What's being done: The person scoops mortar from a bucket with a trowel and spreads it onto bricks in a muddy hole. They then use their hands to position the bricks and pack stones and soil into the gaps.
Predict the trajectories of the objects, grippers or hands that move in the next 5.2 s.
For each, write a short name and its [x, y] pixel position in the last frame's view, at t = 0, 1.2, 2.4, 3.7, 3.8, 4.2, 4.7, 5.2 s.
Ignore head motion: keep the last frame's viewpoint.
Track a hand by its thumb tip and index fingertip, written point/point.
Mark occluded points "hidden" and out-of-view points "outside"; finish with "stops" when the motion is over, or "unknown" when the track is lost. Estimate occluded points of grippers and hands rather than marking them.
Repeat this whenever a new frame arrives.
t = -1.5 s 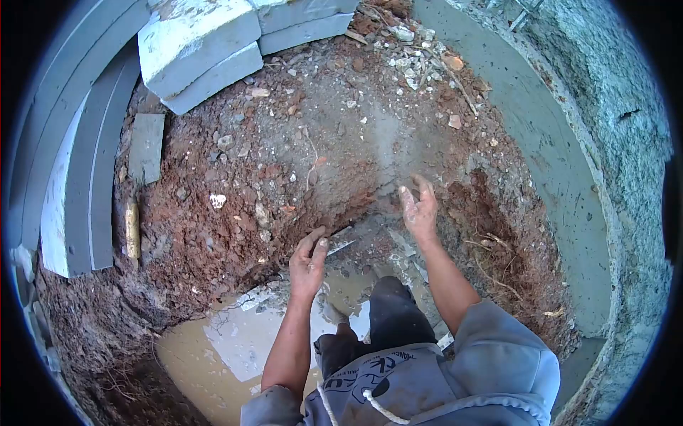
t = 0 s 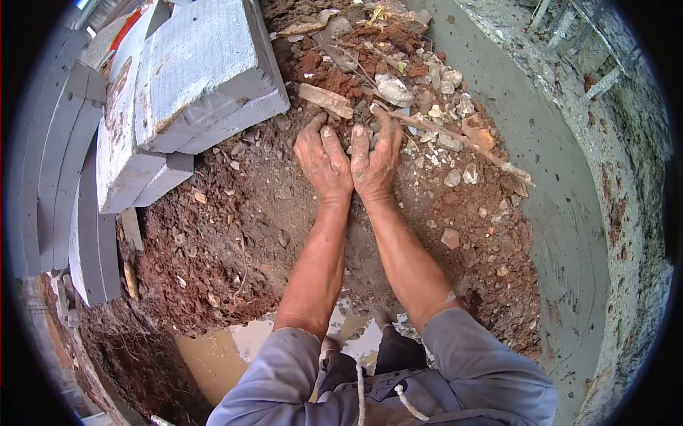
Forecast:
handful of rubble and red soil clods: [344, 108] [359, 89] [365, 107] [269, 296] stops
long thin wooden stick: [454, 137] [467, 142] [447, 196] hidden hidden [283, 301] [286, 301] [295, 288]
left hand: [333, 128]/[311, 114] [336, 85]/[329, 81] [345, 104]/[339, 87] [246, 313]/[252, 309] [249, 315]/[255, 310] [270, 331]/[276, 326] [279, 322]/[286, 318] [294, 328]/[301, 325]
right hand: [357, 128]/[387, 107] [378, 79]/[398, 78] [394, 107]/[394, 92] [267, 294]/[268, 296] [272, 295]/[278, 295] [277, 324]/[266, 321] [288, 301]/[288, 292] [316, 283]/[315, 279]

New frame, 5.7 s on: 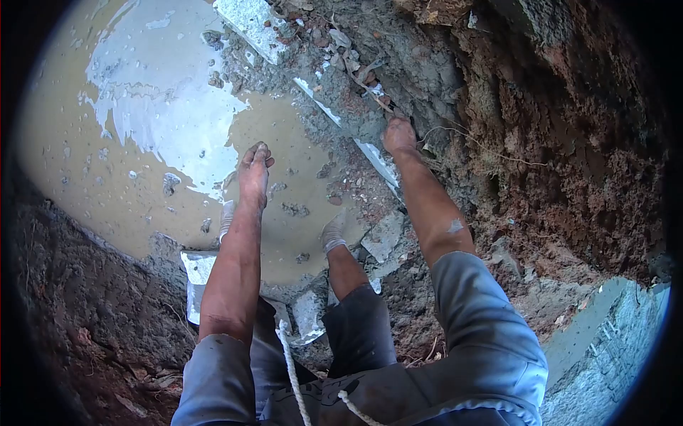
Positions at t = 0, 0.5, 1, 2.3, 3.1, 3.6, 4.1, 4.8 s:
long thin wooden stick: [380, 103] [393, 114] stops
crumpled yellow wrapper: [600, 290] [600, 290] [600, 290] [600, 290] [600, 290] [600, 284] [599, 278] [596, 270]
left hand: [262, 145]/[262, 145] [236, 161]/[235, 154] [590, 321]/[584, 244] [556, 325]/[580, 309] [583, 320]/[594, 310] [586, 308]/[592, 297] [586, 312]/[587, 302] [586, 315]/[586, 302]
right hand: [385, 125]/[388, 121] [385, 242]/[392, 231] [517, 321]/[525, 309] [555, 335]/[544, 349] [571, 325]/[562, 334] [575, 322]/[565, 331] [576, 325]/[566, 333] [582, 320]/[573, 321]

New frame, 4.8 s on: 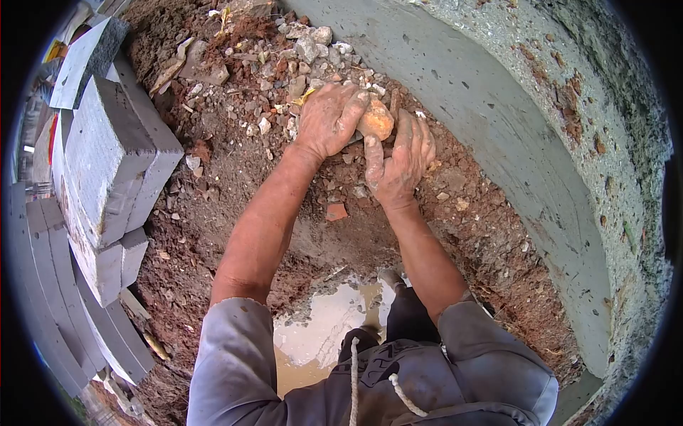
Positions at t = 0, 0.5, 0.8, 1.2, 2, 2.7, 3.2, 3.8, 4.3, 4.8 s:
orange brick chunk with small stones: [375, 120] [346, 103] [339, 133] [317, 154] [324, 250] [292, 294] [286, 298] stops
crumpled yellow wrapper: [302, 97] [283, 118] [283, 118] hidden hidden hidden hidden hidden hidden hidden
left hand: [363, 102]/[355, 90] [361, 197]/[309, 186] [344, 171]/[299, 172] [327, 184]/[293, 181] [295, 290]/[290, 269] [283, 321]/[286, 310] [336, 343]/[341, 338] [329, 341]/[333, 335] stops
right hand: [367, 138]/[406, 111] [331, 116]/[348, 73] [319, 145]/[327, 101] [306, 165]/[308, 127] [337, 265]/[327, 239] [296, 292]/[302, 288] [297, 304]/[287, 299] [287, 305]/[281, 296] [313, 302]/[301, 297] [297, 297]/[289, 290]

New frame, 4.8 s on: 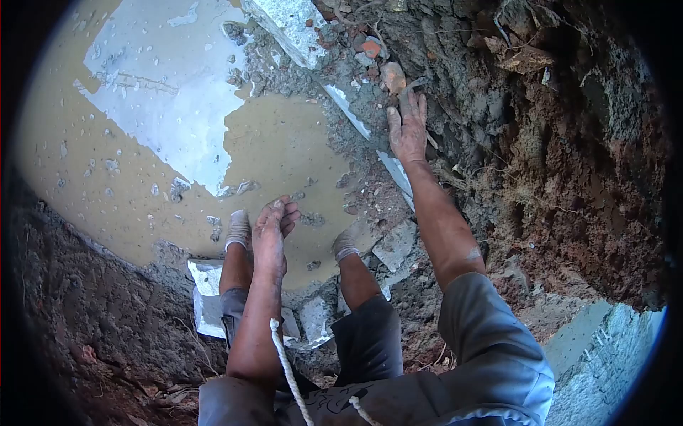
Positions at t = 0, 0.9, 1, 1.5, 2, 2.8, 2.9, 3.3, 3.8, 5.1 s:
left hand: [279, 203]/[289, 198] [273, 202]/[285, 196] [272, 200]/[284, 194] [274, 201]/[285, 195] [279, 202]/[289, 196] [276, 203]/[289, 196] [274, 202]/[286, 195] [256, 206]/[266, 202] unknown
right hand: [388, 109]/[404, 89] [378, 75]/[389, 71] [375, 75]/[388, 70] [383, 82]/[395, 81] [388, 89]/[393, 93] [370, 95]/[374, 79] [382, 106]/[389, 91] [408, 217]/[416, 210] [523, 355]/[528, 339] [610, 282]/[606, 279]

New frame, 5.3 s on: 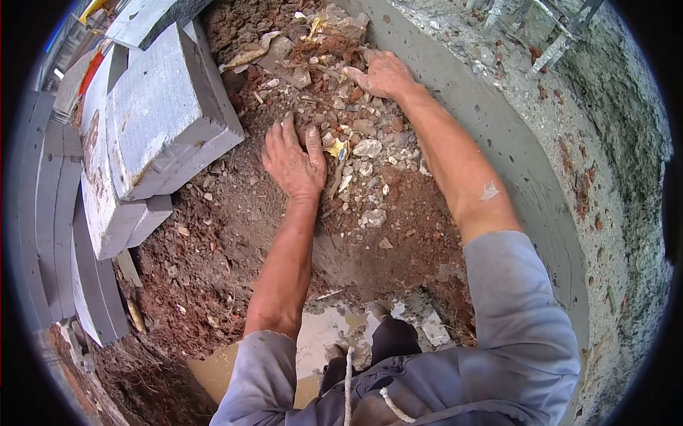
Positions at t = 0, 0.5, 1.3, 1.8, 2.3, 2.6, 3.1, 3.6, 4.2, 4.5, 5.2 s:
handful of grey and white stones: [368, 149] [368, 149] [371, 146] [372, 136] [370, 160] [372, 171] [360, 184] [358, 185] [368, 242] [383, 277] [384, 345]
crumpled yellow wrapper: [337, 149] [346, 149] [343, 152] hidden hidden hidden hidden hidden [352, 205] [368, 232] [383, 318]
left hand: [312, 132]/[285, 118] [334, 133]/[314, 113] [328, 134]/[300, 114] [330, 133]/[301, 117] [343, 159]/[307, 138] [390, 182]/[323, 164] [373, 202]/[322, 197] [369, 210]/[322, 203] [351, 261]/[338, 226] [359, 285]/[363, 258] [380, 339]/[380, 333]
right hand: [346, 71]/[370, 53] [341, 73]/[369, 58] [350, 111]/[363, 90] [365, 94]/[386, 87] [365, 116]/[379, 107] [355, 124]/[370, 110] [343, 161]/[357, 135] [354, 171]/[365, 144] [377, 231]/[374, 204] [393, 275]/[392, 245] [395, 342]/[396, 335]

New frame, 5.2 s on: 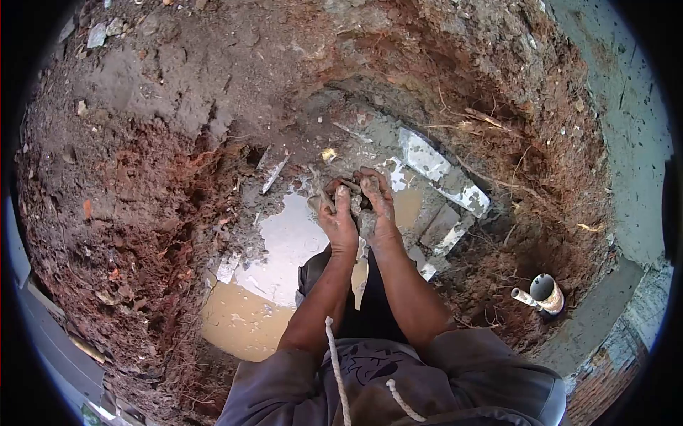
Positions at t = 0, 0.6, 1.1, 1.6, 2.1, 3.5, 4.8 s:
handful of grey and white stones: [354, 198] [376, 110] [373, 104] [374, 105] [369, 100] [369, 100] hidden
left hand: [341, 190]/[339, 182] [353, 99]/[358, 112] [367, 120]/[367, 115] [381, 111]/[378, 105] [307, 185]/[304, 185] [313, 163]/[315, 169] [66, 158]/[70, 131]
right hand: [367, 183]/[365, 173] [386, 111]/[377, 111] [400, 125]/[403, 124] [391, 133]/[396, 123] [378, 124]/[383, 110] [315, 163]/[317, 165] unknown

